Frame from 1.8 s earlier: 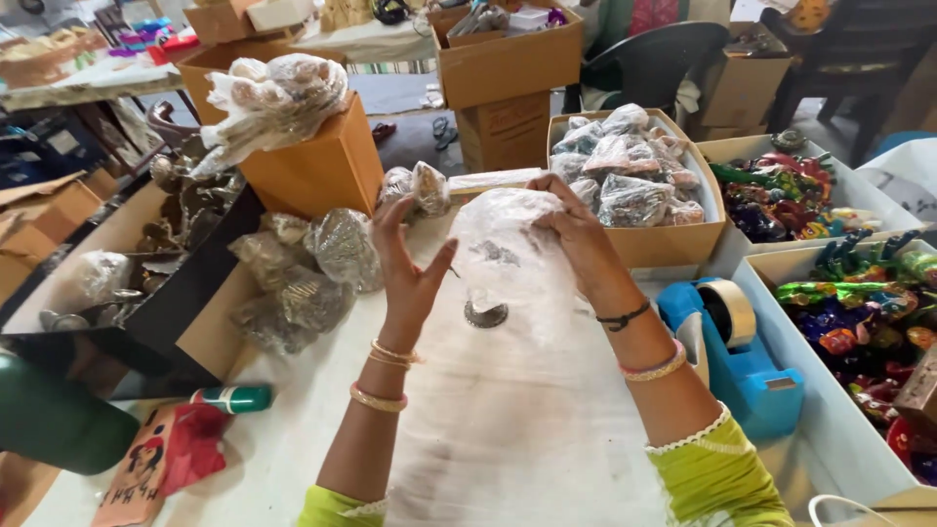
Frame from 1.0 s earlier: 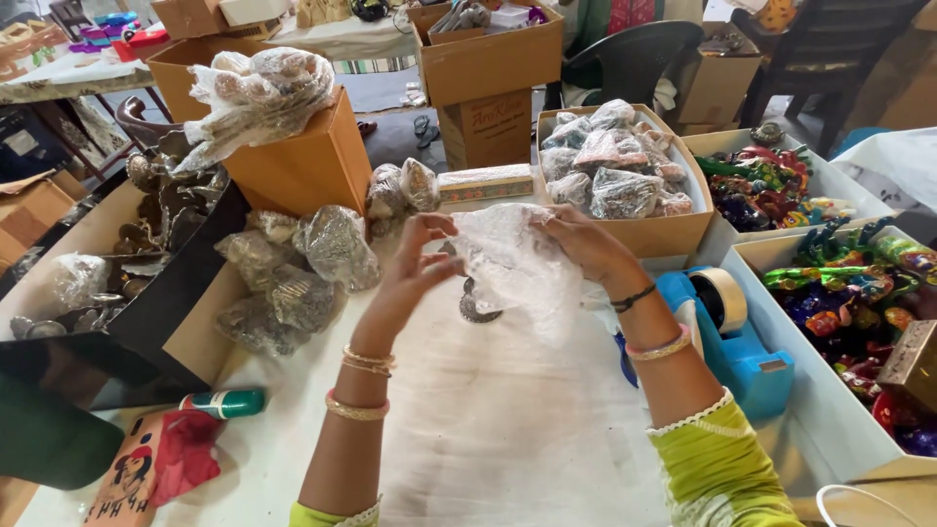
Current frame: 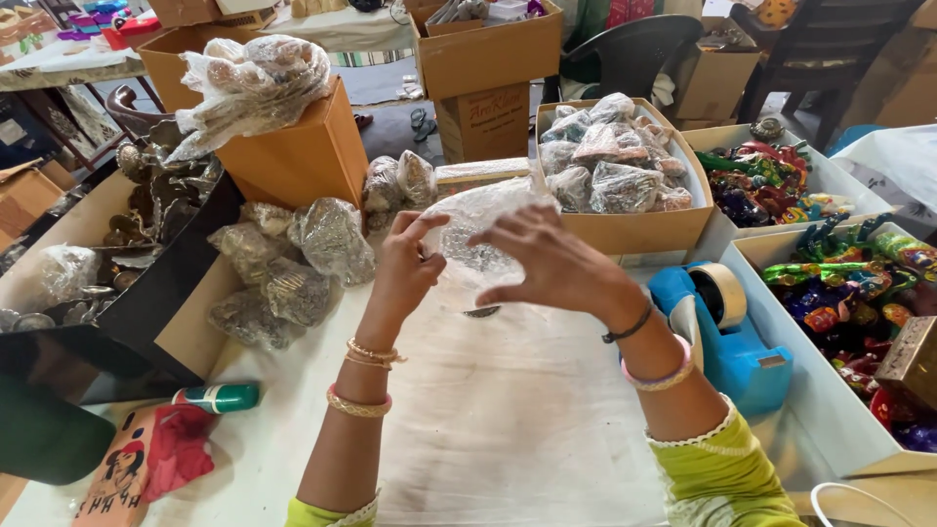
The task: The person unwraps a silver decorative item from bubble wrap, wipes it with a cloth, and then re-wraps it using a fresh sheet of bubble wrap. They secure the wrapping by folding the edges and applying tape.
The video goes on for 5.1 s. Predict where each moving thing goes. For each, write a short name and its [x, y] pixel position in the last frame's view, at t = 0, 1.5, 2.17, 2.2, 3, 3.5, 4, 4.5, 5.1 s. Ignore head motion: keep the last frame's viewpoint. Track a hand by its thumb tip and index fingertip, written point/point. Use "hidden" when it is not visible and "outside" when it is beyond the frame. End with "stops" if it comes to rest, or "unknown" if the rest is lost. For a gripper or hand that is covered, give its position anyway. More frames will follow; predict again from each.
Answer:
clear bubble wrap sheet: [483, 227] [460, 344] [480, 370] [470, 371] [499, 348] [492, 371] [490, 369] [479, 356] [521, 370]
silver peacock figurine: [477, 266] [477, 266] [477, 266] [477, 266] [477, 266] [477, 266] [469, 266] [496, 248] [450, 310]
left hand: [439, 256]/[448, 218] [394, 327]/[405, 296] [462, 341]/[474, 298] [462, 342]/[475, 295] [459, 311]/[447, 283] [466, 302]/[455, 295] [447, 291]/[445, 275] [471, 337]/[457, 286] [391, 260]/[423, 271]
right hand: [478, 302]/[473, 246] [507, 375]/[495, 350] [503, 403]/[492, 371] [502, 409]/[489, 376] [456, 470]/[466, 448] [512, 348]/[509, 321] [499, 263]/[510, 241] [520, 231]/[520, 222] [460, 289]/[457, 279]

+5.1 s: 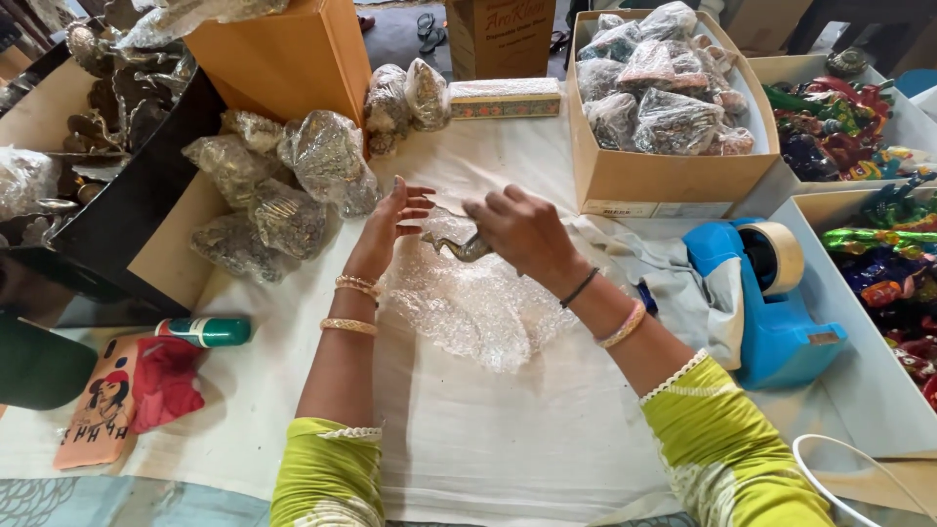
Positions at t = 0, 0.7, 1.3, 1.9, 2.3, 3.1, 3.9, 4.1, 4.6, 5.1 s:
clear bubble wrap sheet: [476, 300] [476, 300] [476, 300] [476, 300] [476, 300] [476, 300] [476, 300] [476, 300] [516, 310] [528, 304]
silver peacock figurine: [471, 243] [474, 251] [498, 247] [455, 278] [482, 268] [505, 257] [499, 258] [503, 254] stops
white wiping cloth: [676, 278] [676, 278] [670, 253] [550, 236] [564, 209] [582, 189] [739, 257] [781, 252] stops
left hand: [396, 180]/[431, 195] [455, 232]/[462, 216] [474, 239]/[480, 210] [456, 232]/[457, 225] [465, 204]/[472, 193] [490, 203]/[485, 190] [483, 213]/[469, 216] [491, 215]/[471, 219] stops
right hand: [473, 219]/[470, 208] [483, 244]/[490, 225] [643, 254]/[639, 223] [467, 239]/[464, 210] [484, 226]/[495, 210] [505, 206]/[503, 216] [552, 243]/[565, 219] [560, 253]/[556, 242] [556, 286]/[564, 248] [576, 221]/[587, 228]

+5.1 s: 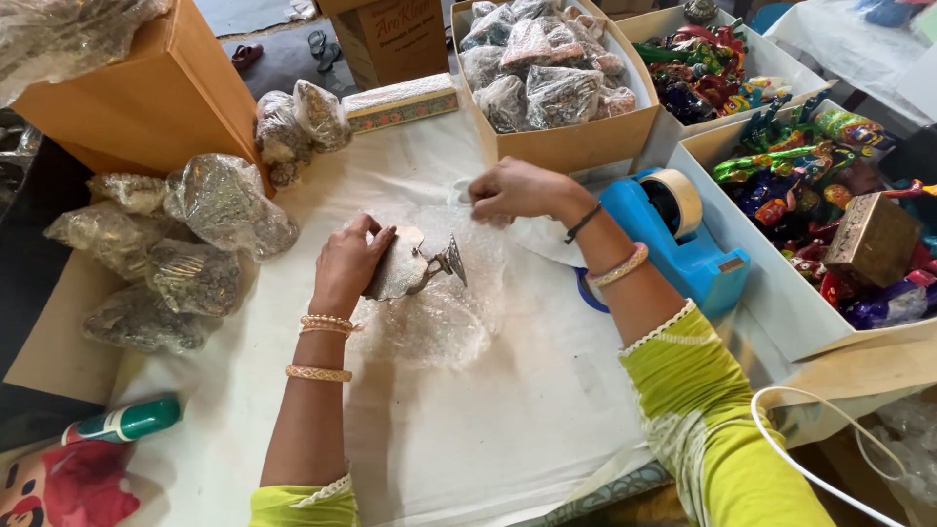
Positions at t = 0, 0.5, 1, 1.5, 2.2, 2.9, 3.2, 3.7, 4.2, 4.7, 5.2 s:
clear bubble wrap sheet: [436, 307] [433, 312] [435, 314] [421, 315] [434, 314] [448, 310] [449, 308] [433, 313] [412, 320] [367, 335] [347, 335]
silver peacock figurine: [413, 263] [409, 270] [409, 270] [396, 269] [398, 271] [404, 274] [398, 275] [391, 272] [396, 281] [409, 273] [408, 270]
left hand: [392, 229]/[378, 233] [400, 228]/[381, 230] [399, 230]/[381, 232] [355, 234]/[331, 221] [369, 230]/[363, 219] [383, 292]/[393, 256] [389, 293]/[387, 231] [393, 310]/[385, 220] [391, 299]/[390, 255] stops
right hand: [470, 215]/[484, 219] [422, 257]/[440, 246] [439, 263]/[414, 231] [437, 272]/[399, 254] [413, 265]/[409, 240] [407, 257]/[409, 246] [402, 253]/[390, 229] [398, 246]/[396, 237] [400, 266]/[398, 255] [436, 318]/[437, 316] [495, 324]/[464, 303]

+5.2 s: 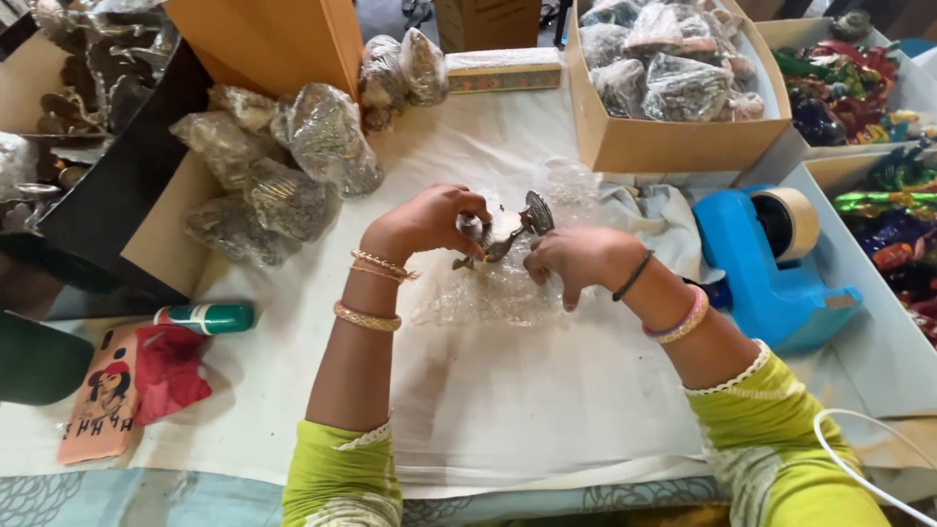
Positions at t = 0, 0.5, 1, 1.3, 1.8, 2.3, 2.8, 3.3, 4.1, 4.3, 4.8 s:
clear bubble wrap sheet: [498, 278] [506, 278] [508, 276] [511, 273] [505, 239] [510, 238] [515, 237] [509, 237] [510, 242] [509, 240] [496, 236]
left hand: [478, 259]/[488, 222] [475, 258]/[491, 222] [476, 258]/[493, 221] [479, 256]/[496, 219] [480, 259]/[498, 222] [505, 226]/[497, 214] [499, 221]/[501, 213] [489, 222]/[493, 194] [501, 226]/[492, 215] [499, 227]/[492, 215] [478, 222]/[462, 199]
right hand: [572, 307]/[545, 280] [588, 305]/[547, 284] [580, 303]/[562, 281] [574, 301]/[561, 297] [520, 208]/[517, 201] [514, 208]/[516, 202] [520, 215]/[516, 207] [518, 220]/[515, 213] [520, 210]/[514, 196] [517, 211]/[507, 184] [497, 235]/[489, 222]

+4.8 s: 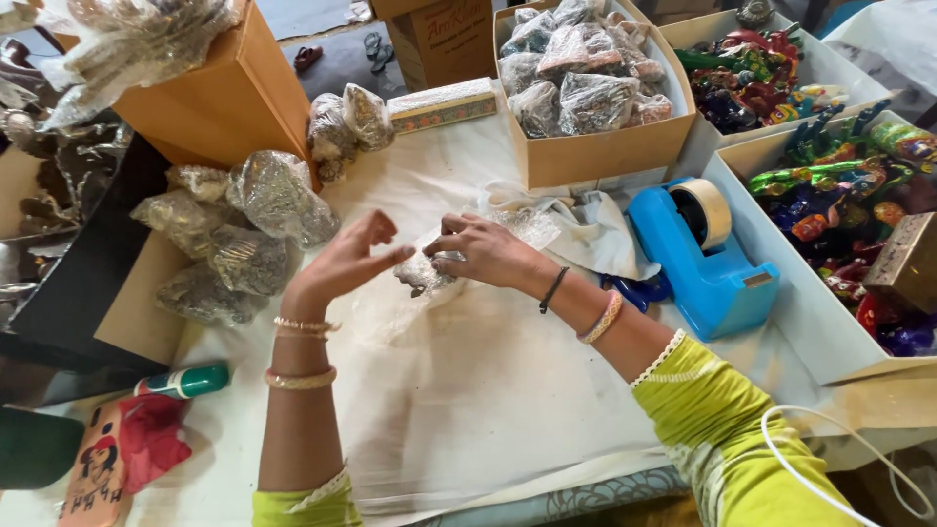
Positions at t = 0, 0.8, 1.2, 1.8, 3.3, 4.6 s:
left hand: [415, 257]/[402, 237] [407, 275]/[405, 271] [405, 273]/[420, 250] [412, 269]/[415, 231] [435, 301]/[427, 280] [437, 291]/[426, 277]

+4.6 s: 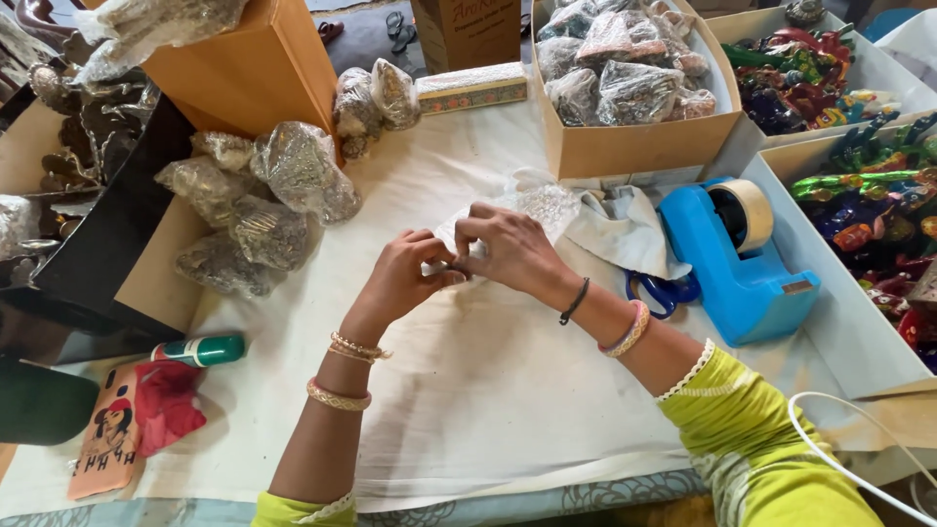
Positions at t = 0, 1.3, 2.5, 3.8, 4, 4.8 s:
clear bubble wrap sheet: [468, 246] [472, 251] [479, 248] [512, 234] [513, 233] [525, 227]
silver peacock figurine: [461, 261] [471, 262] [473, 255] [501, 239] [504, 237] [515, 232]
left hand: [458, 279]/[448, 264] [467, 285]/[459, 259] [466, 269]/[456, 248] [466, 255]/[457, 240] [471, 255]/[461, 241] [480, 253]/[467, 237]
right hand: [459, 258]/[469, 249] [475, 254]/[482, 239] [482, 254]/[476, 237] [533, 186]/[535, 177] [677, 177]/[679, 170] [809, 254]/[821, 248]

